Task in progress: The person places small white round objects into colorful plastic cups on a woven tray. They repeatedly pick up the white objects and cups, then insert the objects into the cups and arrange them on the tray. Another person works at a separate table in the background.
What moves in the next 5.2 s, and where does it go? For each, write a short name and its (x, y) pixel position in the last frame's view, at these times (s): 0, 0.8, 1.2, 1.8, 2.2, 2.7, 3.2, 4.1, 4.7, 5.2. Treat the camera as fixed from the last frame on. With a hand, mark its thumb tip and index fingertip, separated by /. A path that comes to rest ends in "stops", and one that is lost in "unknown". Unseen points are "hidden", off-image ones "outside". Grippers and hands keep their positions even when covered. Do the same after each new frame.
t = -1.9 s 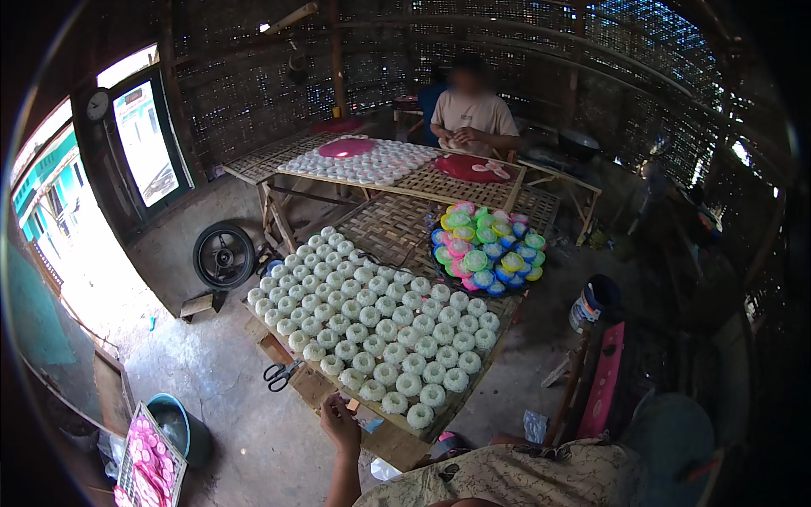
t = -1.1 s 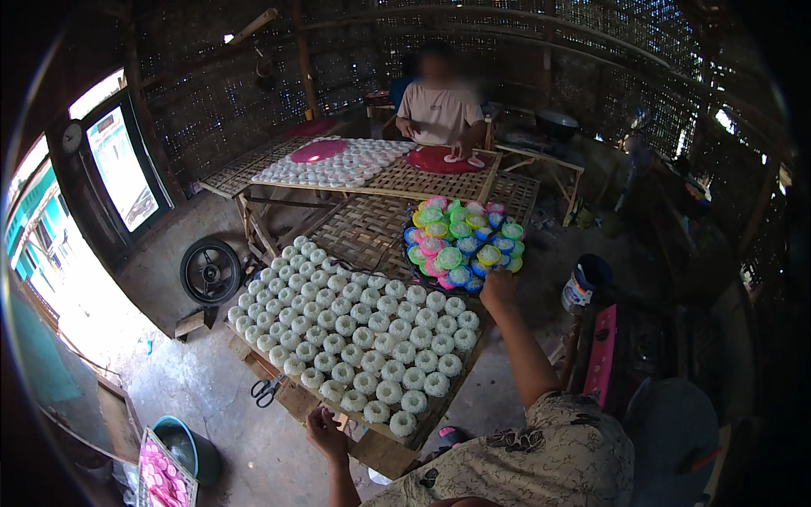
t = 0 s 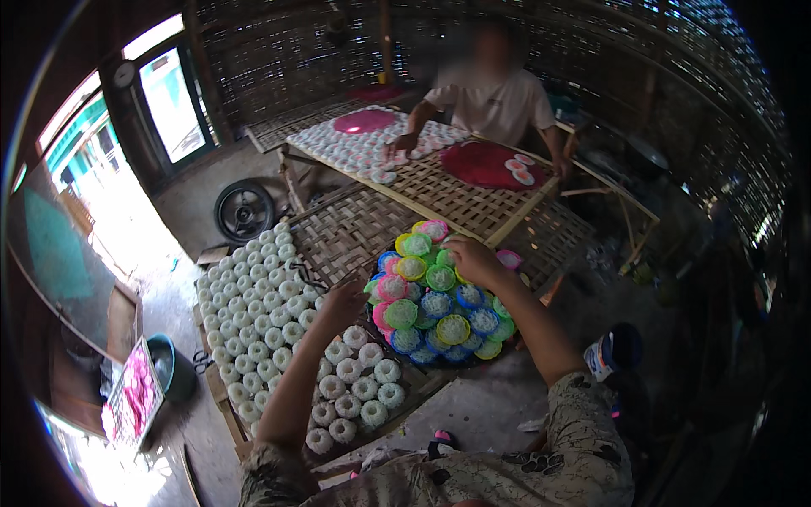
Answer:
pink plastic cup: hidden (343, 241) (331, 234) (353, 324) (355, 317) (353, 290) (353, 261) (494, 244) (629, 398) hidden
green plastic cup: (449, 256) (386, 222) (366, 217) (430, 239) (431, 234) (375, 224) (389, 245) (481, 249) (623, 391) hidden
green plastic cup: hidden (378, 294) (378, 294) (378, 294) (381, 289) (333, 254) (385, 221) (516, 243) (623, 391) hidden
green plastic cup: hidden (417, 248) (417, 248) (417, 248) (419, 255) (377, 222) (394, 231) (507, 246) (624, 390) hidden
pink plastic cup: hidden hidden hidden hidden hidden hidden hidden hidden (491, 317) (493, 275)
left hand: (362, 298)/(361, 287) (340, 244)/(330, 242) (337, 240)/(323, 229) (360, 302)/(351, 306) (361, 291)/(357, 297) (338, 264)/(317, 258) (354, 219)/(348, 220) (517, 196)/(497, 197) (381, 188)/(378, 195) (436, 265)/(430, 249)
right hand: (452, 258)/(447, 251) (386, 226)/(389, 213) (369, 223)/(367, 212) (411, 252)/(406, 243) (412, 249)/(410, 248) (378, 233)/(372, 215) (380, 212)/(369, 218) (505, 224)/(489, 224) (638, 403)/(633, 394) (520, 254)/(513, 249)

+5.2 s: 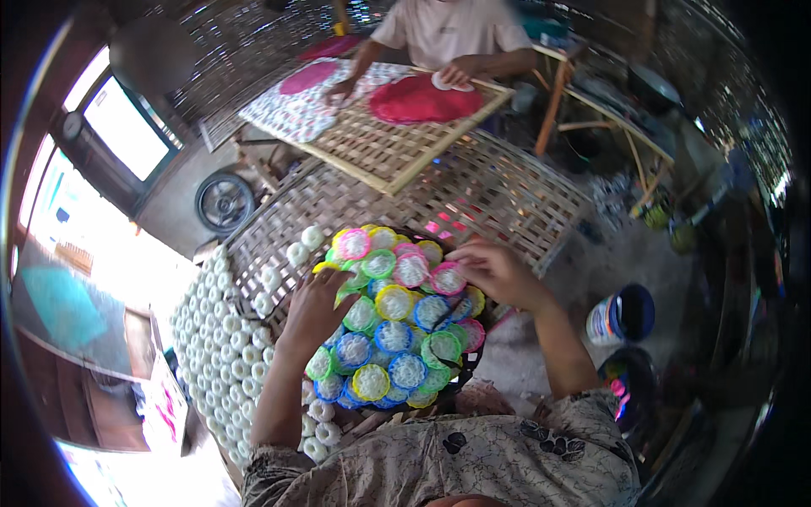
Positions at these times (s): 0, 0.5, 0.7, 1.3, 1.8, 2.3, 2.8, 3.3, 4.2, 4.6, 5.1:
yellow plastic cup: (329, 270) (289, 269) (276, 269) (248, 268) (251, 296) (258, 275) (267, 251) (277, 224) (631, 318) hidden hidden
pink plastic cup: (447, 278) (364, 247) (345, 242) (292, 216) (354, 253) (319, 232) (302, 209) (335, 213) (614, 345) hidden hidden
blue plastic cup: hidden hidden hidden hidden (324, 278) (295, 253) (272, 214) (306, 215) (634, 305) hidden hidden
pink plastic cup: hidden hidden hidden (330, 290) (330, 290) (327, 285) (256, 247) (286, 203) (632, 339) hidden hidden
left hand: (353, 295)/(345, 273) (319, 281)/(310, 280) (325, 272)/(319, 280) (255, 276)/(242, 275) (238, 282)/(249, 280) (318, 295)/(313, 294) (264, 260)/(250, 255) (293, 220)/(275, 196) (307, 187)/(329, 177) (262, 233)/(271, 217) (343, 239)/(338, 230)
right hand: (466, 269)/(460, 257) (361, 244)/(362, 238) (336, 242)/(337, 234) (290, 232)/(283, 211) (325, 267)/(327, 258) (293, 252)/(291, 242) (268, 203)/(271, 205) (325, 177)/(303, 208) (640, 335)/(638, 317) (661, 389)/(654, 371) (409, 272)/(389, 247)

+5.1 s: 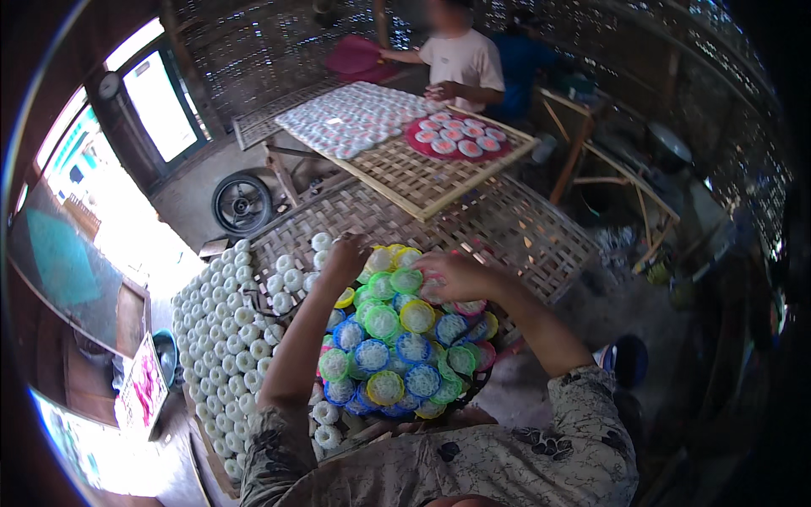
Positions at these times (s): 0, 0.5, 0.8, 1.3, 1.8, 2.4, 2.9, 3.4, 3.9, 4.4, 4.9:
yellow plastic cup: (379, 260) (350, 249) (335, 243) (304, 247) (311, 222) (560, 256) (622, 421) hidden hidden hidden hidden
green plastic cup: (407, 280) (390, 262) (354, 211) (367, 223) (360, 220) (542, 247) (618, 416) hidden hidden hidden hidden
pink plastic cup: hidden (436, 286) (436, 286) (436, 286) (436, 286) (436, 286) (436, 286) (442, 286) (371, 234) (354, 225) (369, 211)
pink plastic cup: hidden (469, 301) (469, 301) (469, 301) (469, 301) (469, 301) (469, 301) (469, 300) (461, 285) (451, 246) (450, 219)
left hand: (371, 254)/(367, 245) (378, 261)/(367, 255) (329, 247)/(322, 248) (311, 258)/(297, 244) (329, 235)/(313, 209) (353, 262)/(352, 257) (340, 242)/(337, 239) (444, 305)/(452, 267) (364, 224)/(372, 224) (362, 224)/(343, 209) (384, 219)/(363, 195)
right hand: (432, 291)/(417, 266) (395, 269)/(382, 254) (346, 214)/(355, 203) (363, 231)/(371, 212) (364, 199)/(353, 213) (576, 240)/(547, 226) (630, 439)/(632, 421) (485, 312)/(482, 281) (461, 281)/(452, 276) (454, 250)/(454, 237) (457, 215)/(443, 216)

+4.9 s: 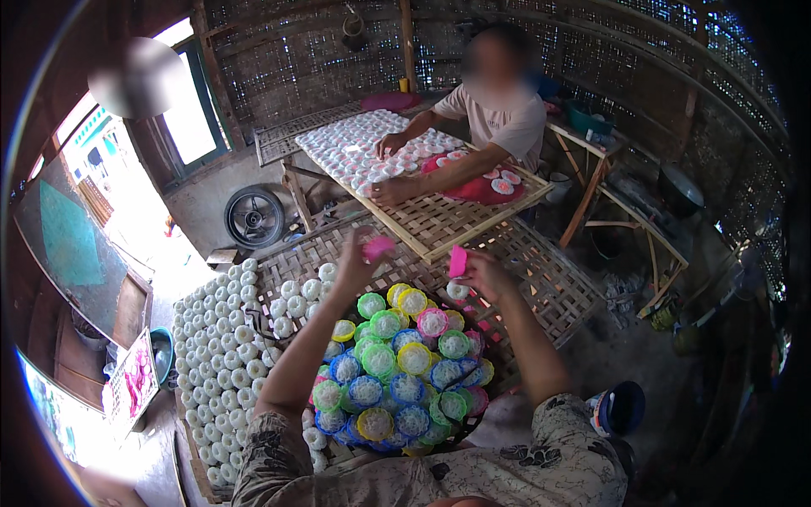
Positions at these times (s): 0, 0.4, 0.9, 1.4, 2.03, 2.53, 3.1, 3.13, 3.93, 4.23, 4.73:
pink plastic cup: (378, 248) (516, 294) (607, 458) hidden hidden hidden hidden hidden hidden hidden hidden
pink plastic cup: (457, 262) (516, 296) (607, 459) hidden hidden hidden hidden hidden hidden hidden hidden
yellow plastic cup: hidden hidden (405, 302) (395, 275) (373, 269) (364, 282) (363, 275) (363, 273) (270, 312) (248, 349) (277, 388)
pink plastic cup: (432, 322) (432, 322) (432, 322) (432, 322) (430, 318) (483, 284) (471, 283) (462, 284) (415, 273) (352, 250) (338, 292)
yellow plastic cup: hidden hidden hidden hidden hidden (448, 323) (448, 323) (448, 323) (391, 281) (334, 230) (299, 294)
left hand: (391, 258)/(374, 232) (416, 300)/(422, 273) (398, 318)/(417, 288) (403, 287)/(391, 264) (382, 277)/(365, 261) (366, 294)/(368, 271) (359, 285)/(362, 265) (358, 285)/(361, 265) (265, 316)/(261, 297) (240, 351)/(241, 330) (250, 383)/(273, 365)
right hand: (465, 259)/(451, 258) (533, 279)/(507, 275) (612, 469)/(616, 453) (470, 342)/(472, 320) (430, 337)/(423, 310) (470, 290)/(492, 271) (474, 265)/(459, 273) (465, 264)/(450, 273) (391, 274)/(395, 269) (335, 237)/(342, 224) (304, 286)/(304, 275)

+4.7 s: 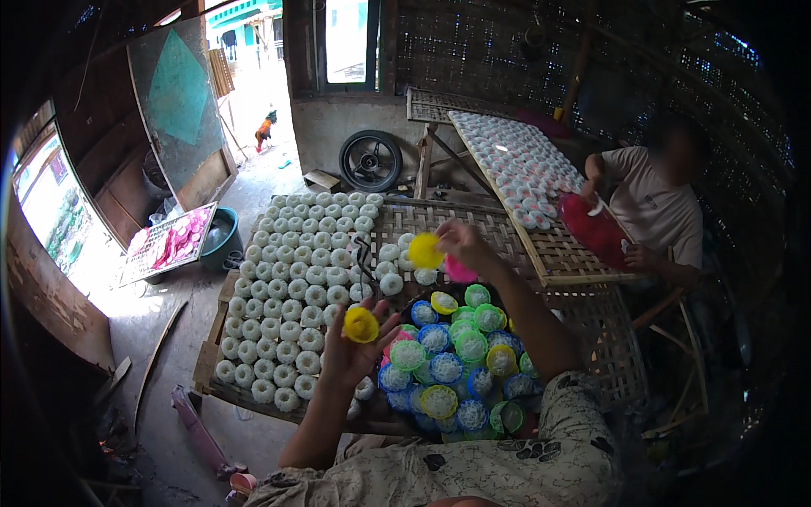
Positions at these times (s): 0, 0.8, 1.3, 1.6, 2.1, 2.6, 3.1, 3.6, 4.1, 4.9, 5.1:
yellow plastic cup: (360, 324) (534, 376) outside hidden hidden hidden hidden hidden hidden hidden hidden
pink plastic cup: (461, 267) (544, 383) outside hidden hidden hidden hidden hidden hidden hidden hidden
yellow plastic cup: (426, 251) (527, 376) outside hidden hidden hidden hidden hidden hidden hidden hidden
blue plastic cup: hidden hidden hidden (540, 394) (520, 381) (543, 371) (571, 376) (587, 375) (603, 415) hidden hidden
yellow plastic cup: (501, 360) (501, 360) (501, 360) (501, 360) (501, 360) (496, 360) (529, 328) (580, 323) (611, 413) hidden hidden
yellow plastic cup: hidden hidden hidden hidden hidden hidden hidden hidden (539, 345) (544, 331) (531, 288)
left hand: (336, 306)/(369, 301) (455, 325)/(496, 323) (440, 280)/(453, 271) (464, 349)/(471, 331) (467, 375)/(467, 355) (492, 360)/(497, 347) (524, 315)/(518, 307) (576, 335)/(584, 313) (565, 343)/(573, 327) (538, 321)/(530, 315) (528, 284)/(518, 276)
right hand: (435, 247)/(438, 237) (557, 340)/(526, 347) outside (611, 469)/(606, 456) (518, 378)/(526, 363) (554, 364)/(548, 353) (563, 378)/(577, 376) (579, 375)/(593, 379) (617, 421)/(615, 402) (589, 405)/(584, 398) (540, 369)/(540, 367)

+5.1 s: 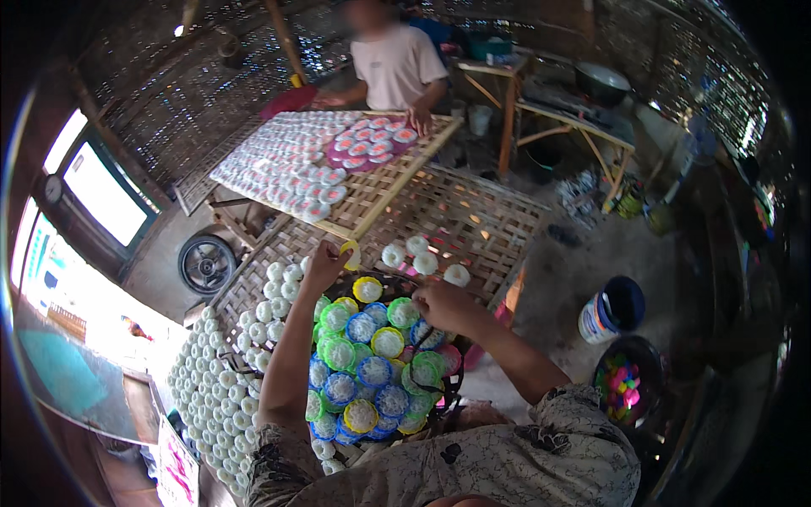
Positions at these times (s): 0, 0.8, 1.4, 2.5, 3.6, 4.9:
yellow plastic cup: (348, 256) (315, 248) (239, 347) (258, 437) hidden hidden
green plastic cup: (403, 312) (400, 317) (444, 228) (259, 431) (270, 413) (254, 406)
green plastic cup: hidden (317, 308) (317, 308) (314, 299) (277, 403) (259, 400)
yellow plastic cup: hidden (302, 339) (302, 339) (302, 339) (302, 339) (247, 264)
left hand: (348, 252)/(337, 254) (317, 253)/(308, 240) (222, 351)/(240, 336) (243, 439)/(248, 418) (248, 414)/(266, 392) (237, 403)/(249, 389)
right hand: (419, 305)/(421, 301) (402, 321)/(398, 304) (447, 246)/(449, 226) (303, 313)/(297, 296) (254, 372)/(252, 359) (247, 272)/(252, 251)

